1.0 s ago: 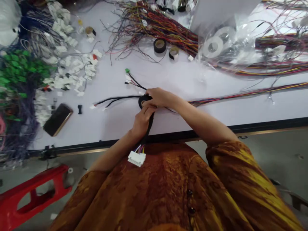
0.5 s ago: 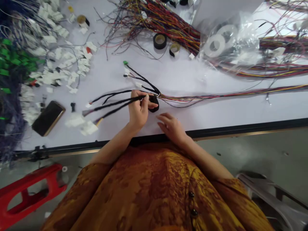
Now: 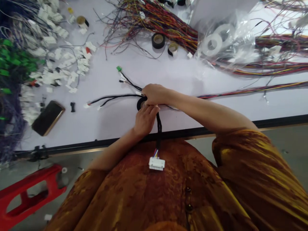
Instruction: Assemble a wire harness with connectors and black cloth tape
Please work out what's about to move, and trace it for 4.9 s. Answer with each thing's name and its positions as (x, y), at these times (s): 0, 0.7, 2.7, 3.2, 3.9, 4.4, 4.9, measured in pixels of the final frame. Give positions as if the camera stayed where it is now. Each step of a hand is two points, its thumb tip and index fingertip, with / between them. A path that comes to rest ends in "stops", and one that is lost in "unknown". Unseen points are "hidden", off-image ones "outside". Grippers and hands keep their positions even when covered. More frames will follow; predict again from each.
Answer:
wire harness with black taped branches and connectors: (156, 99) (162, 96) (159, 97) (162, 109) (170, 118) (167, 117) (174, 119)
large black cloth tape roll: (142, 104) (155, 98) hidden (186, 89) stops
left hand: (155, 111)/(159, 111) (156, 92)/(155, 92) (157, 94)/(155, 93) unknown
right hand: (148, 101)/(148, 98) (158, 119)/(155, 107) (153, 101)/(158, 100) (154, 111)/(155, 103) (208, 128)/(207, 125) (216, 114)/(206, 114) (166, 114)/(164, 124)

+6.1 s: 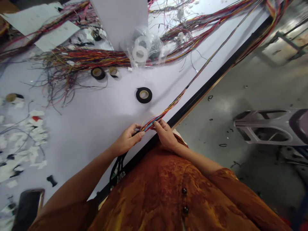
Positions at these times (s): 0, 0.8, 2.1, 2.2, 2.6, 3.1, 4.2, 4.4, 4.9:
wire harness with black taped branches and connectors: (147, 126) (145, 126) (154, 118) (154, 119) (152, 127) (153, 125) (147, 127) stops
left hand: (145, 131)/(144, 130) (142, 130)/(144, 133) (153, 122)/(156, 128) (151, 127)/(153, 133) (148, 120)/(149, 120) (153, 123)/(153, 132) (144, 128)/(141, 134) (146, 125)/(147, 132) (144, 127)/(143, 131)
right hand: (153, 122)/(151, 125) (152, 116)/(148, 114) (167, 98)/(163, 103) (162, 101)/(160, 109) (143, 125)/(145, 135) (137, 138)/(143, 144) (148, 123)/(147, 127) stops

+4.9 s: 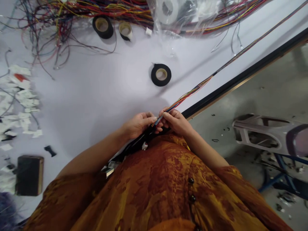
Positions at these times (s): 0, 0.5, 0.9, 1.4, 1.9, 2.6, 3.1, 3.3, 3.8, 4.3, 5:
wire harness with black taped branches and connectors: (160, 118) (162, 112) (161, 111) (155, 107) (154, 108) (157, 115) (155, 112) (154, 112) (153, 122) (161, 110) (145, 122)
large black cloth tape roll: (161, 75) (161, 75) (161, 75) (161, 92) (163, 119) (158, 113) (162, 114) (162, 119) (162, 124) (147, 103) (134, 108)
left hand: (160, 118)/(155, 120) (160, 120)/(161, 121) (159, 114)/(157, 123) (152, 106)/(154, 116) (152, 106)/(155, 116) (158, 114)/(158, 121) (153, 112)/(151, 122) (153, 112)/(154, 118) (154, 120)/(156, 126) (151, 115)/(149, 121) (148, 114)/(148, 117)
right hand: (164, 113)/(160, 116) (162, 110)/(159, 117) (161, 110)/(158, 113) (159, 102)/(158, 97) (166, 125)/(168, 124) (157, 112)/(156, 113) (161, 125)/(159, 119) (163, 127)/(162, 124) (166, 123)/(160, 120) (163, 118)/(159, 108) (165, 115)/(150, 110)

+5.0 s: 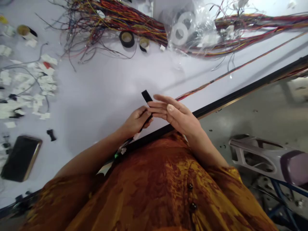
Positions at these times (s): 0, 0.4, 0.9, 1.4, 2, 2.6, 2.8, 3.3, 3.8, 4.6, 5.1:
wire harness with black taped branches and connectors: (150, 117) (163, 108) (160, 105) (161, 114) (152, 115) (157, 115) (158, 116) (156, 111) (154, 114) (160, 111) (159, 113)
large black cloth tape roll: (147, 98) (147, 101) (143, 96) (152, 119) (138, 102) (142, 113) (148, 115) (153, 124) (152, 123) (152, 121) (152, 124)
left hand: (154, 109)/(152, 114) (155, 112)/(153, 118) (152, 118)/(151, 117) (152, 120)/(153, 129) (149, 120)/(149, 122) (150, 117)/(153, 127) (151, 119)/(154, 130) (150, 115)/(145, 119) (151, 121)/(144, 121) (150, 117)/(144, 121) (150, 118)/(140, 124)
right hand: (171, 107)/(158, 103) (156, 114)/(151, 105) (172, 115)/(157, 109) (153, 123)/(150, 116) (166, 103)/(155, 100) (154, 122)/(143, 105) (157, 127)/(146, 112) (153, 136)/(153, 126) (137, 132)/(135, 129) (158, 126)/(164, 111) (146, 129)/(152, 115)

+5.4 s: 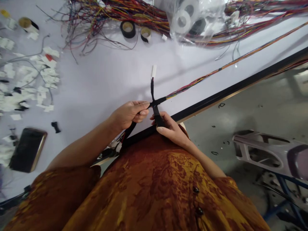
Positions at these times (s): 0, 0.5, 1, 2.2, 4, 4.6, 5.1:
wire harness with black taped branches and connectors: (162, 100) (163, 100) (164, 101) (153, 96) (244, 124) outside outside
large black cloth tape roll: (158, 119) (154, 97) (161, 114) (155, 115) (172, 69) stops
left hand: (153, 104)/(148, 110) (153, 111)/(155, 110) (155, 104)/(153, 115) (153, 102)/(148, 105) (148, 104)/(153, 101) (167, 88)/(166, 94) (166, 82)/(164, 89)
right hand: (157, 129)/(154, 118) (164, 106)/(151, 112) (157, 112)/(145, 101) (151, 99)/(151, 107) (249, 117)/(246, 121) (201, 50)/(203, 47) (215, 30)/(212, 28)

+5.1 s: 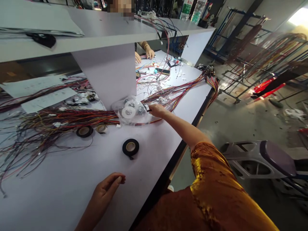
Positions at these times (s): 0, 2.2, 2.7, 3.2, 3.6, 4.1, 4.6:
untaped multicolored wire bundle: hidden (110, 199) outside outside outside outside (84, 216)
left hand: (123, 176)/(125, 179) (69, 206)/(80, 197) outside outside outside outside outside
right hand: (151, 111)/(150, 109) (63, 147)/(68, 150) (52, 100)/(58, 112) unknown

